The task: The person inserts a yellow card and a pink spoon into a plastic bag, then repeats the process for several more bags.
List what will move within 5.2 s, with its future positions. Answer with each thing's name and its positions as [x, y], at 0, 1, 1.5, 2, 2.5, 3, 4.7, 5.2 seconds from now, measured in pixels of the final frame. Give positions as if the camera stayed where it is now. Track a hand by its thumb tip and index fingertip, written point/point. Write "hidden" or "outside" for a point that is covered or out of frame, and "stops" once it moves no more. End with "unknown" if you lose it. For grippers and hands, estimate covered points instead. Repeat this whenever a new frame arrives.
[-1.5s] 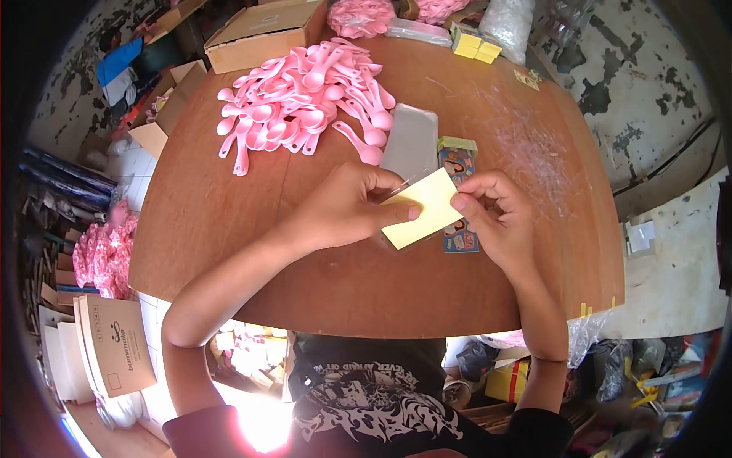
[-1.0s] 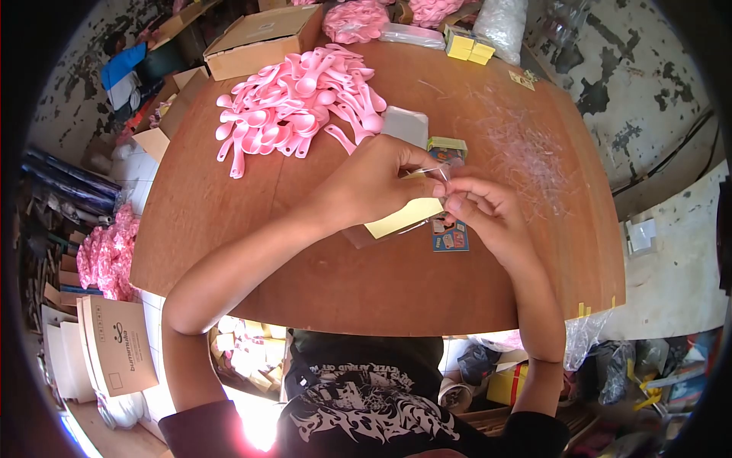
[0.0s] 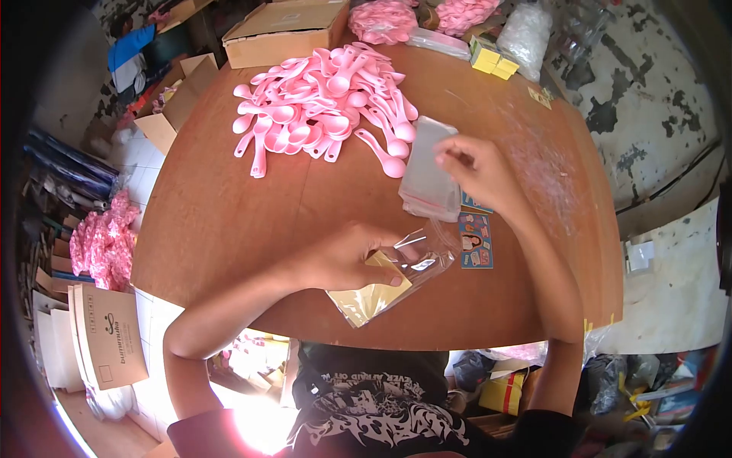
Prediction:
yellow card with printed front: [368, 291] [387, 281] [417, 288] [411, 281] [408, 284] [496, 154] [403, 285] [408, 284]
clear plastic bag: [400, 269] [409, 258] [445, 263] [431, 261] [425, 262] [507, 146] [420, 253] [419, 251]
pink plastic spoon: hidden [471, 199] [524, 206] [481, 221] [441, 237] [505, 143] [407, 249] [410, 247]
left hand: [397, 278]/[414, 253] [408, 267]/[421, 237] [441, 274]/[454, 246] [439, 269]/[448, 245] [435, 267]/[441, 236] [420, 238]/[423, 212] [412, 227]/[426, 199] [414, 226]/[424, 191]
right hand: [440, 158]/[435, 152] [486, 176]/[492, 157] [542, 197]/[561, 176] [495, 209]/[520, 180] [465, 213]/[465, 193] [543, 139]/[540, 124] [570, 175]/[574, 172] [436, 242]/[431, 231]

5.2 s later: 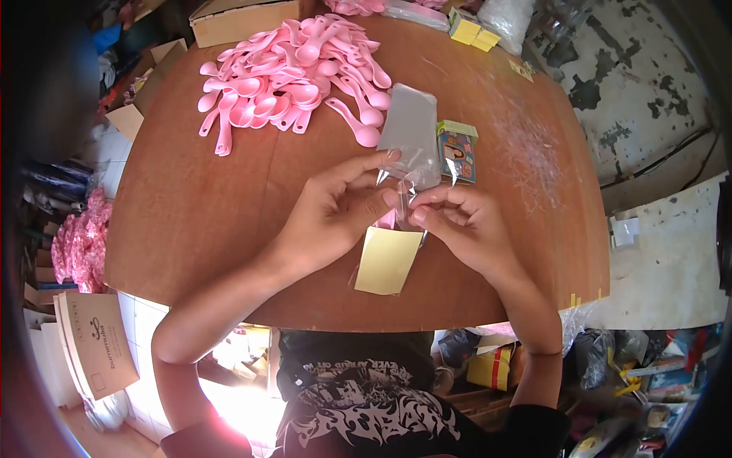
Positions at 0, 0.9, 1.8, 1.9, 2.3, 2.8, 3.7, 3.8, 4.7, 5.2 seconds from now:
yellow card with printed front: [388, 261] [408, 257] [407, 251] [407, 251] [405, 250] [403, 249] [401, 245] [394, 255] hidden hidden
clear plastic bag: [398, 223] [410, 241] [410, 236] [409, 236] [405, 235] [403, 234] [403, 232] [399, 238] hidden hidden
pink plastic spoon: [388, 220] [398, 216] [395, 212] [401, 212] [398, 209] [394, 201] [395, 198] [393, 206] hidden hidden
left hand: [392, 195]/[401, 157] [389, 204]/[403, 196] [384, 205]/[398, 199] [388, 207]/[399, 198] [392, 219]/[397, 203] [391, 214]/[395, 184] [396, 232]/[401, 202] [384, 256]/[391, 224] [365, 269]/[380, 243] [401, 180]/[410, 152]
right hand: [416, 213]/[411, 201] [448, 203]/[439, 197] [450, 210]/[436, 204] [443, 212]/[432, 204] [431, 218]/[428, 202] [429, 214]/[428, 201] [423, 220]/[423, 188] [439, 220]/[436, 185] [419, 142]/[420, 139] [436, 182]/[433, 172]

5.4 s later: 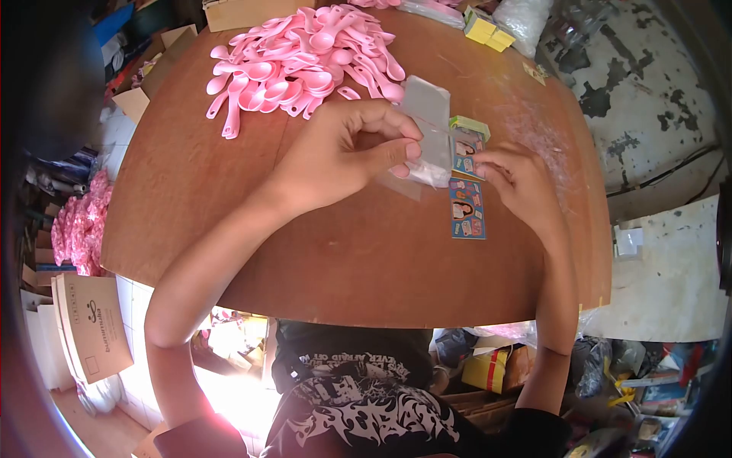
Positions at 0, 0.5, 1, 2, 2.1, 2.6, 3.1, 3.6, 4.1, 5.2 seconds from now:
yellow card with printed front: [467, 208] [423, 293] [495, 190] [488, 250] [493, 256] [490, 259] [452, 254] [427, 262] [400, 286] [311, 247]
clear plastic bag: [409, 160] [390, 174] [420, 219] [454, 236] [456, 238] [464, 248] [444, 245] [437, 251] [434, 265] [387, 247]
left hand: [413, 152]/[417, 142] [392, 142]/[398, 129] [421, 215]/[433, 189] [472, 223]/[481, 197] [483, 221]/[493, 196] [508, 221]/[515, 195] [491, 212]/[501, 181] [483, 216]/[492, 184] [486, 237]/[494, 216] [387, 274]/[407, 243]
right hand: [482, 165]/[480, 156] [442, 332]/[441, 297] [528, 202]/[532, 188] [501, 226]/[502, 211] [501, 230]/[501, 217] [507, 239]/[503, 214] [492, 233]/[489, 206] [485, 230]/[479, 206] [471, 256]/[460, 241] [358, 94]/[359, 87]

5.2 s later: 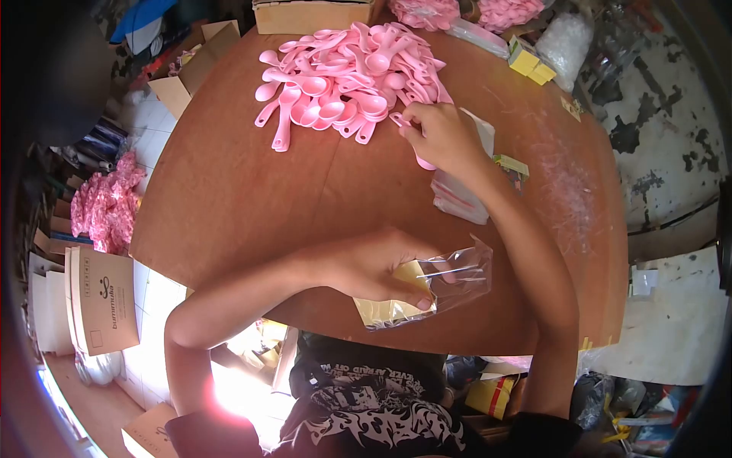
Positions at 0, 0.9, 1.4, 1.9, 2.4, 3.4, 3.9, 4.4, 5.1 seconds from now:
yellow card with printed front: [393, 297] [405, 272] [403, 272] [404, 273] [523, 177] [387, 309] [386, 324] [392, 323] [393, 322]
clear plastic bag: [432, 283] [435, 251] [430, 248] [425, 241] [544, 155] [418, 284] [418, 299] [427, 297] [431, 295]
pink plastic spoon: [414, 142] [529, 185] [494, 183] [446, 226] [556, 151] [426, 282] [430, 295] stops
left hand: [430, 308]/[449, 280] [437, 263]/[449, 230] [437, 262]/[447, 229] [438, 255]/[445, 216] [441, 271]/[436, 166] [442, 258]/[452, 238] [437, 279]/[456, 251] [440, 271]/[460, 235] [441, 277]/[460, 247]
right hand: [412, 125]/[414, 118] [564, 171]/[580, 150] [515, 161]/[531, 134] [463, 202]/[480, 163] [600, 122]/[613, 102] [477, 234]/[484, 229] [480, 246]/[481, 247] [481, 261]/[486, 256] [483, 255]/[492, 249]

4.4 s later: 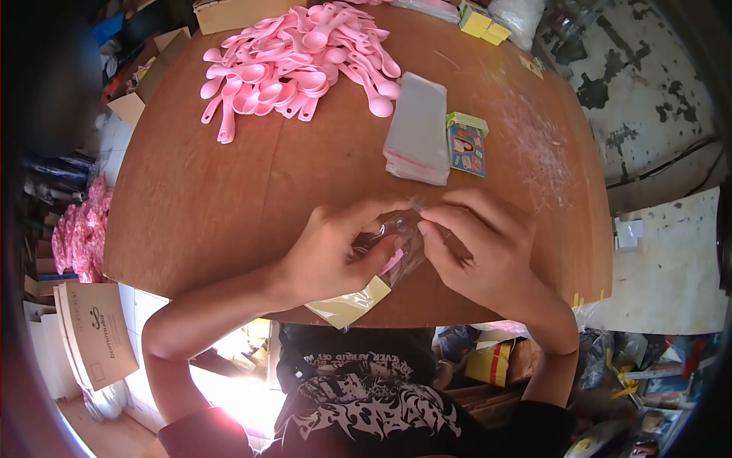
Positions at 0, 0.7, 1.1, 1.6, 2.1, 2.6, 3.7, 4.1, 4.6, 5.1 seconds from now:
yellow card with printed front: [349, 299] [349, 297] [364, 264] [374, 260] [440, 152] [398, 251] [398, 252] [395, 254] [390, 251] [368, 342]
clear plastic bag: [381, 266] [386, 263] [385, 218] [391, 221] [460, 142] [406, 207] [402, 236] [399, 238] [394, 234] [376, 326]
pink plastic spoon: [391, 262] [391, 264] [382, 223] [392, 220] [472, 145] [421, 212] [417, 210] [415, 211] [413, 207] [401, 307]
left hand: [393, 237]/[409, 194] [395, 243]/[410, 207] [381, 197]/[385, 173] [384, 193]/[391, 181] [360, 180]/[358, 137] [405, 244]/[407, 196] [376, 200]/[393, 192] [366, 196]/[387, 194] [384, 217]/[385, 188] [366, 333]/[377, 303]
right hand: [436, 219]/[438, 211] [438, 213]/[445, 204] [589, 145]/[582, 140] [443, 182]/[436, 164] [494, 129]/[493, 116] [447, 173]/[436, 161] [440, 203]/[428, 197] [439, 206]/[424, 200] [422, 222]/[422, 199] [451, 248]/[450, 208]

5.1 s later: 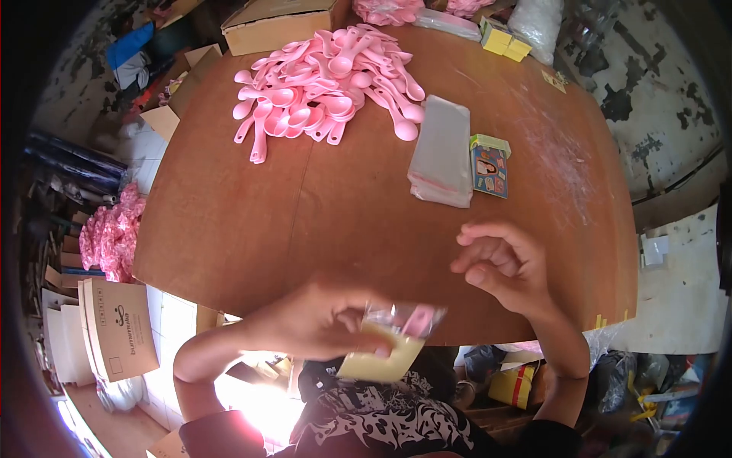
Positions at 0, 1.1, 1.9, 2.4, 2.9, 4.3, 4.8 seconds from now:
clear plastic bag: hidden hidden [425, 214] [405, 186] [402, 211] [409, 258] [427, 244]
yellow card with printed front: [489, 171] [489, 171] [489, 171] [489, 169] [492, 172] [465, 208] [456, 237]
left hand: [381, 347]/[394, 319] [395, 266]/[396, 245] [429, 202]/[431, 181] [413, 187]/[415, 181] [407, 187]/[406, 193] [446, 225]/[442, 227] [486, 214]/[475, 209]
right hand: [466, 269]/[466, 231] [451, 205]/[457, 167] [457, 209]/[457, 200] [497, 191]/[498, 177] [512, 176]/[514, 169] [502, 193]/[500, 186] [504, 212]/[494, 199]

